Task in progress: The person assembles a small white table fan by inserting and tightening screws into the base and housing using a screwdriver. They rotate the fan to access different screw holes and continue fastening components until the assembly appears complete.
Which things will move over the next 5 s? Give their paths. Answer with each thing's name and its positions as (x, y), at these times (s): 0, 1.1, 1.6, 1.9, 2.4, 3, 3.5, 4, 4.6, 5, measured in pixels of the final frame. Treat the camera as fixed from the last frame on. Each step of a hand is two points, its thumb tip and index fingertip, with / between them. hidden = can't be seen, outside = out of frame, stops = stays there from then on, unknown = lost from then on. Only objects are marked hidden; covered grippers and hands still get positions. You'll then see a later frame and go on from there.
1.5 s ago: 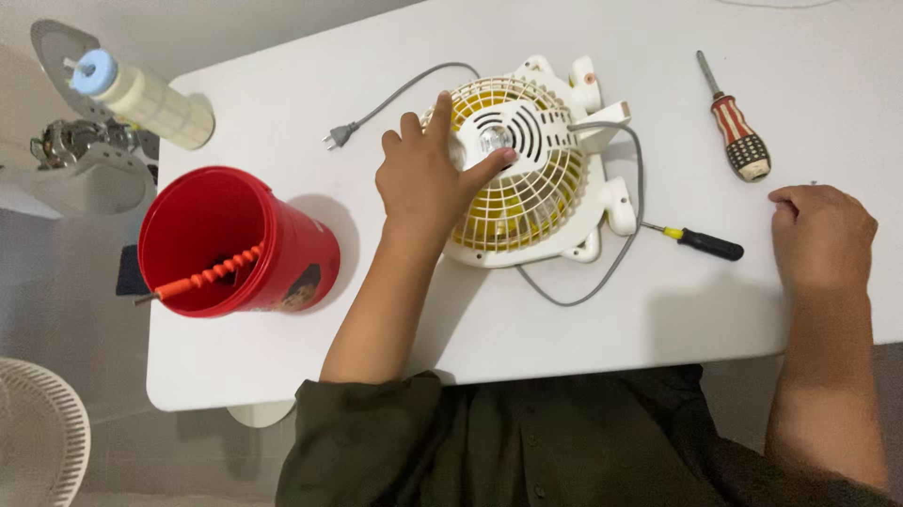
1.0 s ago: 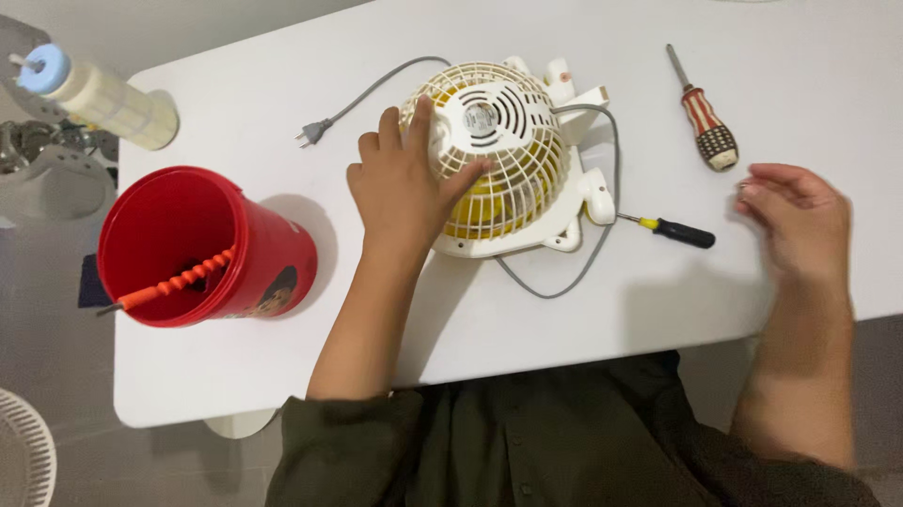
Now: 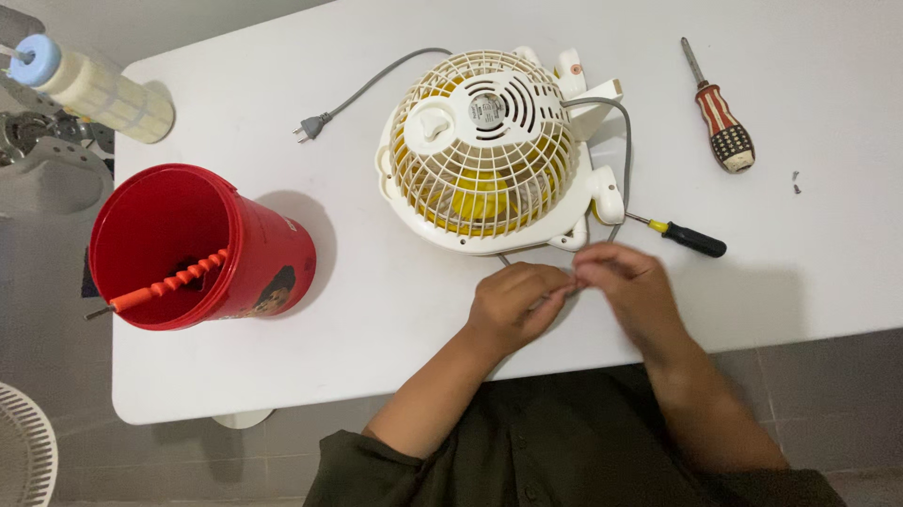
small metal screw: hidden (461, 239) (461, 237) (459, 235) (462, 236) (454, 272) (443, 234) stops
left hand: (565, 287)/(566, 277) (457, 245)/(435, 234) (458, 245)/(438, 232) (457, 244)/(438, 231) (461, 244)/(443, 226) (452, 282)/(434, 252) (421, 270)/(421, 242) stops
right hand: (589, 269)/(581, 260) (572, 244)/(574, 235) (569, 247)/(572, 236) (569, 248)/(570, 235) (567, 245)/(571, 232) (457, 279)/(450, 268) (453, 244)/(443, 237) (456, 239)/(449, 232) (452, 243)/(448, 236) (456, 252)/(450, 240)

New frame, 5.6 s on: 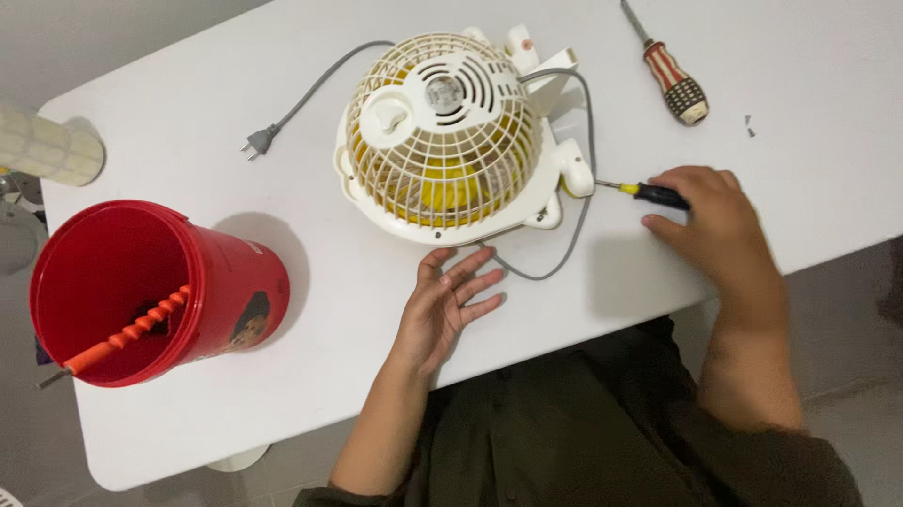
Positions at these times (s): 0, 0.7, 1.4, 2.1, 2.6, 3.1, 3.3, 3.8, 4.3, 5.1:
black and yellow screwdriver: (649, 193) (644, 165) (582, 195) (570, 217) (554, 224) stops
left hand: (451, 271)/(456, 246) (535, 238)/(545, 235) (521, 229)/(559, 237) (522, 231)/(556, 241) (521, 233)/(552, 242) (522, 234)/(557, 240) (523, 234)/(557, 240) (523, 234)/(559, 243) (523, 235)/(559, 247) (521, 233)/(558, 239)
right hand: (650, 218)/(658, 181) (694, 141)/(664, 143) (592, 170)/(597, 160) (554, 226)/(576, 181) (553, 212)/(549, 193) (552, 229)/(558, 202) (544, 223)/(565, 199) (541, 230)/(568, 203) (544, 229)/(565, 207) (559, 219)/(562, 207)

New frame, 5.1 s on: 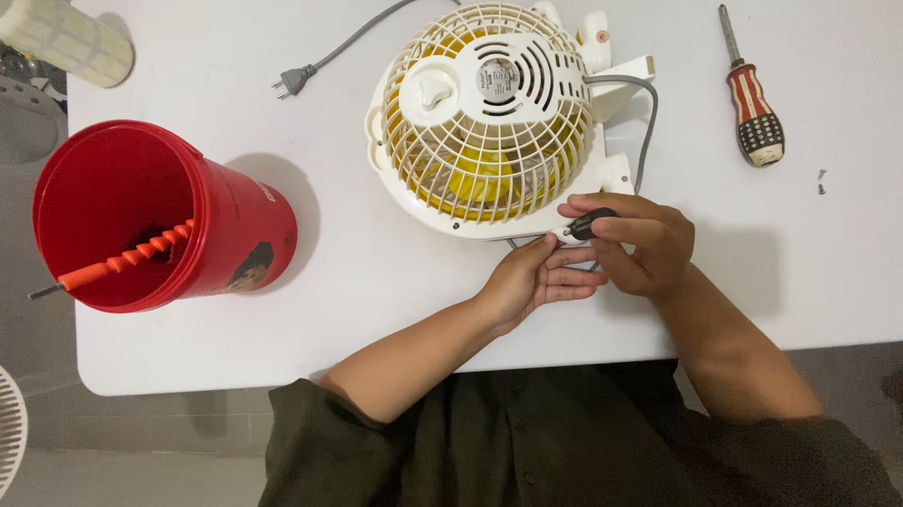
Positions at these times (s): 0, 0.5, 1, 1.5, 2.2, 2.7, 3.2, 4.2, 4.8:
right hand: (594, 229)/(602, 219) (597, 237)/(611, 219) (592, 236)/(612, 216) (586, 240)/(608, 216) (580, 239)/(603, 220) (577, 242)/(610, 223) (578, 240)/(612, 217) (572, 240)/(608, 217) (584, 236)/(605, 217)

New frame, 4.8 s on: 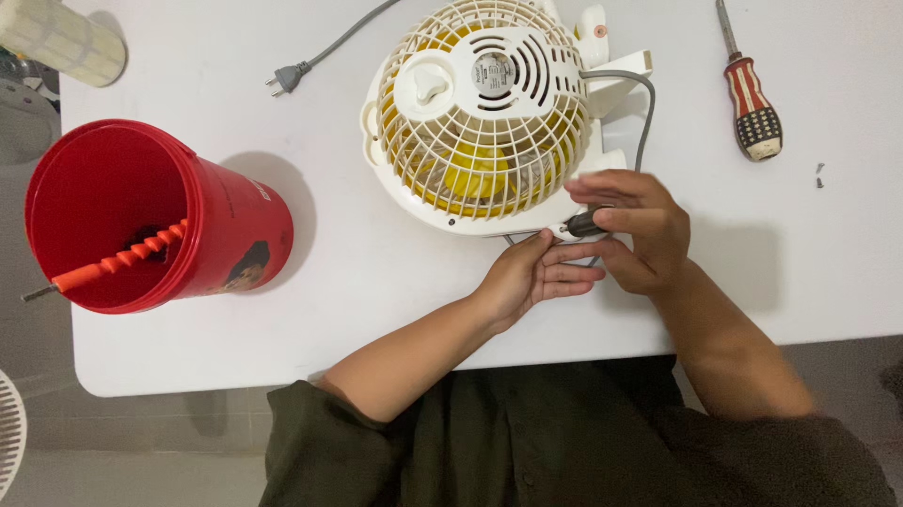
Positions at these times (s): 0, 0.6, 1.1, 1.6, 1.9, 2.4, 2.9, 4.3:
left hand: (542, 227)/(585, 240) (543, 228)/(585, 242) (543, 228)/(588, 244) (544, 228)/(588, 242) (544, 227)/(587, 243) (545, 227)/(588, 242) (545, 228)/(590, 242) (551, 271)/(568, 273)
right hand: (581, 233)/(602, 213) (586, 233)/(601, 218) (585, 233)/(602, 214) (585, 229)/(604, 209) (581, 238)/(608, 214) (585, 240)/(611, 215) (597, 230)/(612, 215) (591, 217)/(610, 191)

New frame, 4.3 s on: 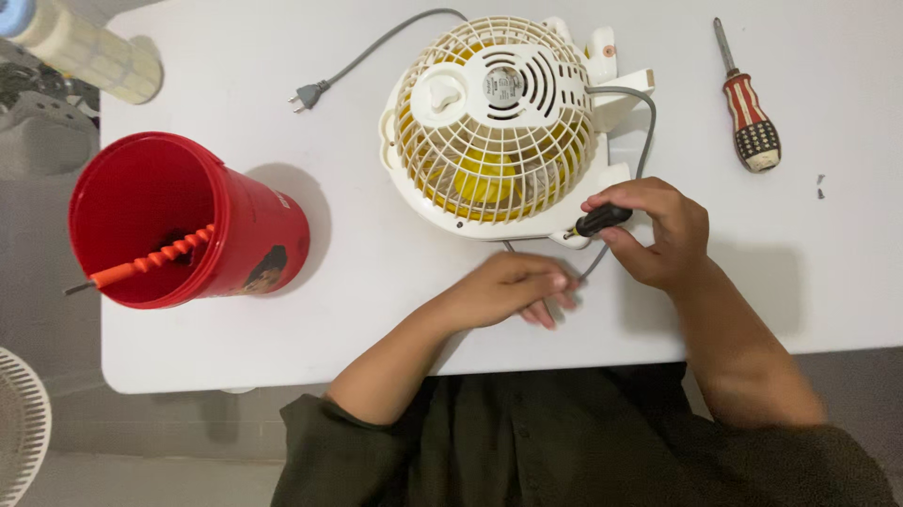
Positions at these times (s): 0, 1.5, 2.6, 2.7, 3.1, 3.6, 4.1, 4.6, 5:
left hand: (559, 273)/(576, 277) (506, 175)/(473, 70) (501, 174)/(458, 62) stops
right hand: (598, 221)/(617, 195) (579, 240)/(585, 212) (571, 223)/(598, 200) (578, 235)/(588, 201) (591, 235)/(584, 212) (575, 229)/(590, 204) (570, 228)/(606, 206) (643, 223)/(616, 224) (602, 245)/(641, 236)

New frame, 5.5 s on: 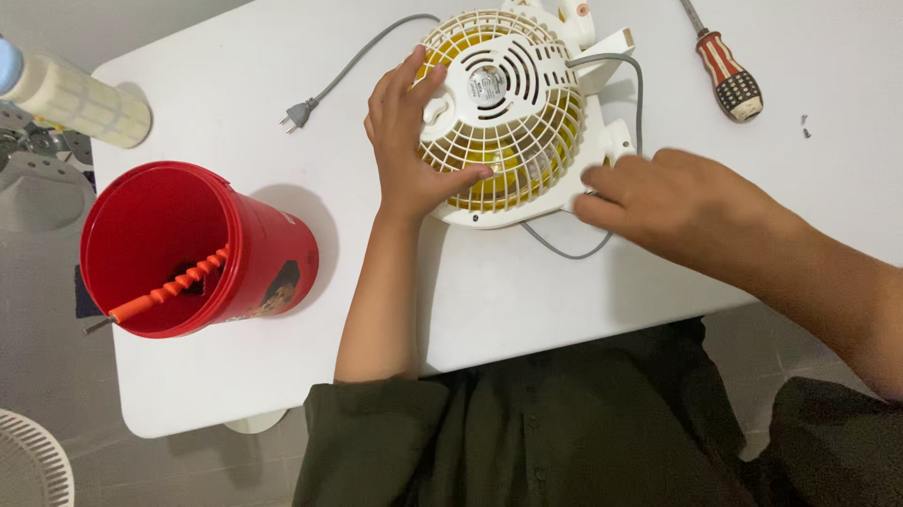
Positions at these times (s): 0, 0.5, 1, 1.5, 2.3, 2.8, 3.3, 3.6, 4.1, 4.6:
black and yellow screwdriver: (593, 207) (593, 205) (590, 201) (610, 193) (618, 203) (652, 184) (504, 190) (502, 186) (493, 190) (490, 193)
left hand: (501, 170)/(443, 70) (504, 172)/(445, 70) (503, 172)/(443, 72) (509, 179)/(442, 72) (565, 234)/(524, 226) (446, 240)/(447, 254) (469, 207)/(498, 210) stops
right hand: (626, 193)/(606, 190) (650, 191)/(632, 196) (582, 217)/(628, 196) (586, 206)/(620, 189) (650, 198)/(643, 180) (703, 183)/(699, 169) (497, 205)/(506, 152) (502, 202)/(515, 157) (491, 204)/(499, 160) (487, 207)/(493, 167)

